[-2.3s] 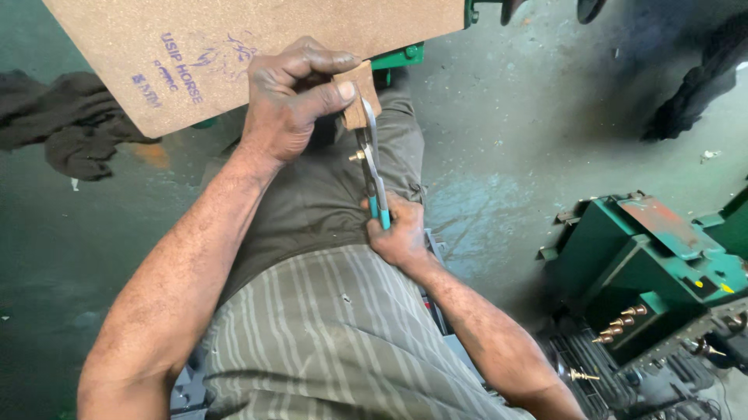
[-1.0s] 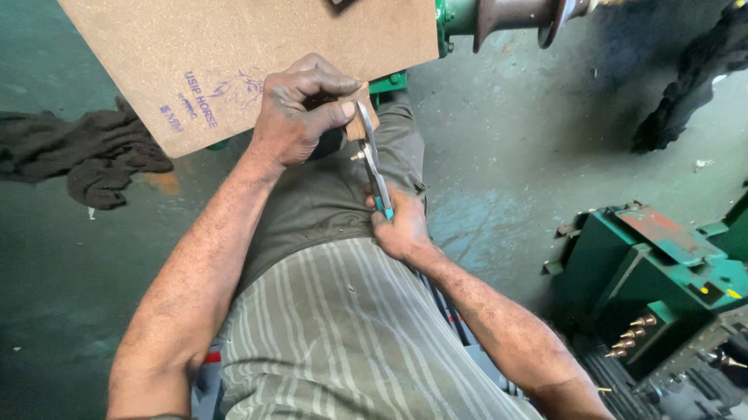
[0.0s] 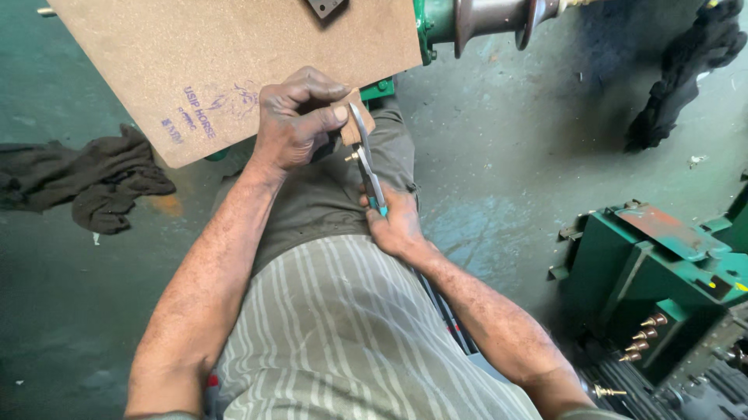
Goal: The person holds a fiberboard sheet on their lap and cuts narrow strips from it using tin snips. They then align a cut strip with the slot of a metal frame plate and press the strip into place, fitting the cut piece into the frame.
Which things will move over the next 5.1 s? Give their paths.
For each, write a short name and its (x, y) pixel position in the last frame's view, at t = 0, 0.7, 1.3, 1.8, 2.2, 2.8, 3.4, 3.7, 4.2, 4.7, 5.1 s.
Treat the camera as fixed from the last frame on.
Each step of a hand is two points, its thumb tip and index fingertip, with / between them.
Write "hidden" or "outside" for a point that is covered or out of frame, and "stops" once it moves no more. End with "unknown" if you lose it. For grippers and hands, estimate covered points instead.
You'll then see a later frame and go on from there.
tin snips with teal handles: (366, 161) (352, 155) (347, 154) (362, 174) (369, 186) (367, 188) (357, 183) (361, 187) (365, 189) (359, 195) (354, 175)
small rectangular fiberboard strip: (354, 117) (339, 111) (325, 103) (336, 101) (354, 113) (354, 128) (342, 128) (343, 132) (346, 139) (336, 143) (331, 122)
left hand: (343, 115)/(344, 97) (328, 109)/(329, 90) (314, 96)/(313, 75) (320, 96)/(319, 74) (341, 107)/(345, 86) (345, 122)/(346, 105) (332, 124)/(335, 106) (331, 127)/(333, 109) (334, 137)/(335, 118) (323, 139)/(324, 122) (318, 116)/(318, 104)
right hand: (373, 210)/(364, 189) (367, 201)/(358, 190) (366, 215)/(362, 199) (377, 260)/(376, 250) (384, 270)/(383, 259) (384, 273)/(375, 257) (357, 247)/(365, 203) (371, 254)/(358, 212) (374, 243)/(361, 214) (369, 234)/(360, 215) (365, 218)/(358, 207)

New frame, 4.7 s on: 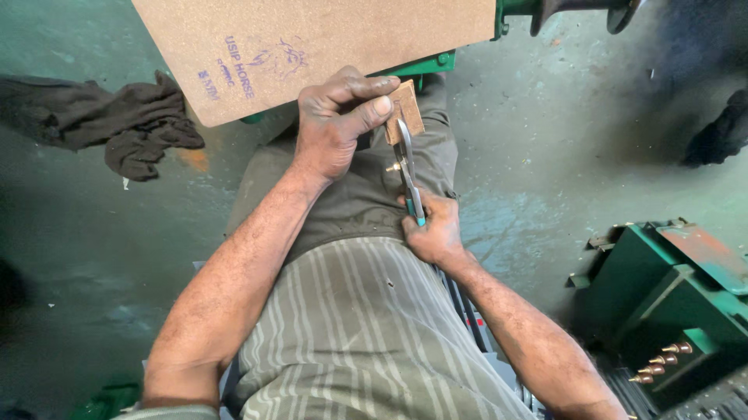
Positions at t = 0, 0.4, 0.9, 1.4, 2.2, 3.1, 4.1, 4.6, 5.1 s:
tin snips with teal handles: (406, 173) (404, 150) (419, 154) (413, 146) (410, 140) (383, 129) (435, 139) (491, 78) (457, 98)
small rectangular fiberboard strip: (402, 112) (398, 87) (421, 101) (409, 90) (412, 87) (375, 71) (318, 4) (391, 167) (379, 177)
left hand: (388, 105)/(391, 85) (386, 78)/(386, 64) (404, 94)/(412, 75) (397, 89)/(400, 64) (396, 84)/(401, 62) (367, 54)/(369, 36) outside/(323, 4) (370, 158)/(395, 142) (376, 178)/(379, 139)
right hand: (411, 216)/(404, 195) (408, 198)/(403, 186) (423, 226)/(413, 177) (415, 193)/(408, 172) (413, 198)/(408, 167) (399, 174)/(398, 154) (425, 205)/(440, 200) (414, 175)/(446, 167) (390, 178)/(416, 181)

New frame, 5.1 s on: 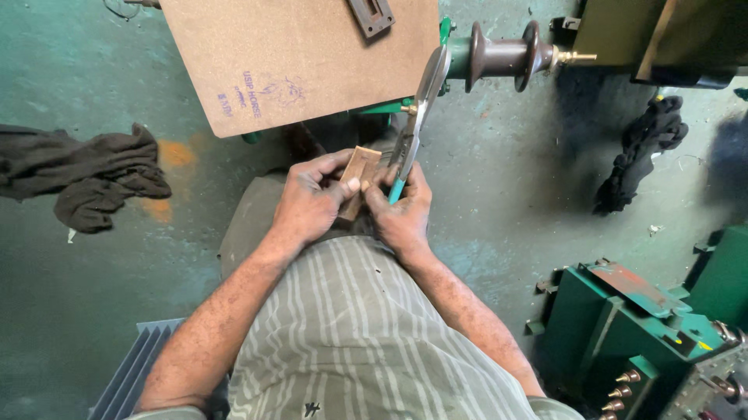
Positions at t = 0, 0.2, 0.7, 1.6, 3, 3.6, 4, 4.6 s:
tin snips with teal handles: (415, 120) (401, 120) (408, 199) (403, 211) (482, 119) (480, 119) (497, 146) (481, 167)
small rectangular fiberboard strip: (358, 182) (356, 184) (363, 133) (366, 151) (403, 191) (399, 188) (373, 167) (372, 154)
left hand: (355, 183)/(357, 153) (355, 177)/(361, 151) (382, 178)/(374, 111) (385, 178)/(377, 151) (390, 203)/(411, 156) (398, 183)/(390, 168) (357, 157)/(330, 129) (369, 165)/(334, 79)
right hand: (366, 184)/(387, 184) (369, 186)/(385, 184) (427, 265)/(428, 250) (416, 257)/(411, 253) (418, 185)/(421, 164) (405, 184)/(416, 161) (413, 192)/(424, 166) (394, 200)/(413, 181)

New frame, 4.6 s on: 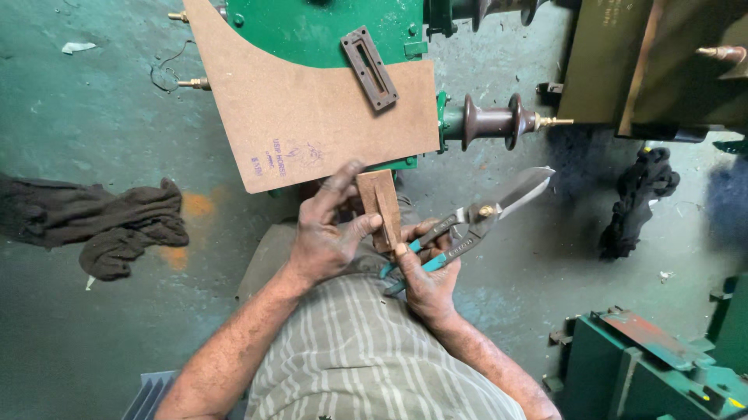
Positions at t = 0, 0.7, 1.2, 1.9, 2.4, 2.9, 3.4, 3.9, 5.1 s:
tin snips with teal handles: (475, 220) (447, 216) (437, 255) (394, 251) (392, 250) (390, 255) (390, 250) (409, 262) (411, 272)
small rectangular fiberboard strip: (380, 210) (387, 221) (358, 203) (360, 178) (363, 183) (370, 194) (372, 196) (378, 192) (365, 217)
left hand: (377, 220)/(350, 152) (384, 227)/(396, 184) (363, 213)/(370, 170) (363, 194)/(365, 148) (367, 204)/(366, 156) (374, 212)/(378, 168) (377, 214)/(385, 178) (371, 198)/(385, 164) (366, 225)/(387, 220)
right hand: (400, 249)/(416, 232) (397, 257)/(407, 224) (428, 314)/(438, 309) (412, 321)/(400, 306) (406, 314)/(398, 307) (389, 308)/(394, 302) (379, 291)/(386, 280) (420, 319)/(402, 292) (436, 311)/(417, 307)

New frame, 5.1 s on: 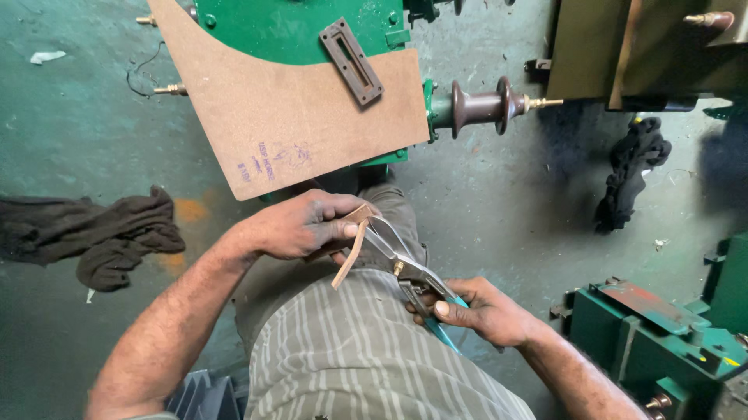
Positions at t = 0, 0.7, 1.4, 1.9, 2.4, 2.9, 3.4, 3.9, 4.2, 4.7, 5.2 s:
tin snips with teal handles: (408, 270) (397, 294) (410, 221) (425, 162) (432, 130) (415, 152) (396, 137) (399, 78) (371, 86) (404, 181) (391, 184)
small rectangular fiberboard strip: (356, 219) (363, 244) (331, 210) (335, 158) (346, 115) (321, 129) (329, 141) (361, 191) (370, 204) (347, 121) (340, 150)
left hand: (359, 228)/(379, 221) (361, 255)/(382, 244) (332, 204)/(343, 164) (333, 147)/(330, 113) (328, 95)/(339, 83) (326, 118)/(324, 108) (323, 135)/(329, 115) (346, 195)/(353, 193) (376, 199)/(374, 217) (352, 127)/(346, 100) (343, 146)/(350, 128)
right hand: (435, 307)/(416, 303) (404, 327)/(397, 311) (407, 252)/(415, 224) (415, 221)/(413, 209) (435, 193)/(442, 180) (411, 219)/(415, 213) (388, 206)/(390, 205) (395, 171)/(404, 155) (382, 172)/(388, 158) (394, 248)/(393, 230) (406, 250)/(412, 239)

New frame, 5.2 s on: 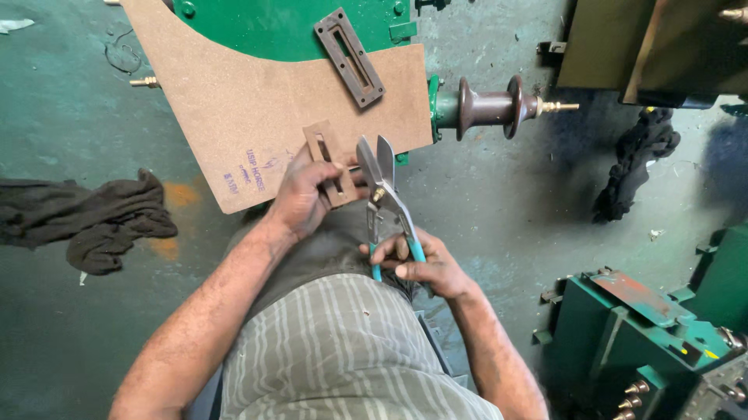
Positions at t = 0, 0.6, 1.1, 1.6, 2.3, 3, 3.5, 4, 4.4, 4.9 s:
tin snips with teal handles: (386, 199) (365, 196) (366, 199) (397, 201) (383, 218) (387, 220) (385, 218) (372, 220) (378, 218) (380, 218)
small rectangular fiberboard strip: (331, 165) (344, 173) (341, 178) (329, 151) (356, 138) (370, 147) (369, 147) (347, 154) (351, 150) (354, 149)
left hand: (334, 162)/(342, 140) (362, 178)/(356, 173) (358, 179)/(357, 176) (326, 147)/(342, 141) (361, 145)/(361, 136) (374, 153)/(377, 145) (372, 154)/(373, 144) (353, 158)/(356, 152) (356, 156)/(357, 149) (357, 153)/(358, 147)
right hand: (398, 271)/(406, 259) (369, 195)/(374, 183) (370, 191)/(384, 191) (390, 279)/(376, 262) (389, 302)/(371, 280) (385, 307)/(364, 280) (386, 298)/(365, 277) (384, 301)/(359, 276) (387, 302)/(362, 275) (388, 306)/(362, 278)

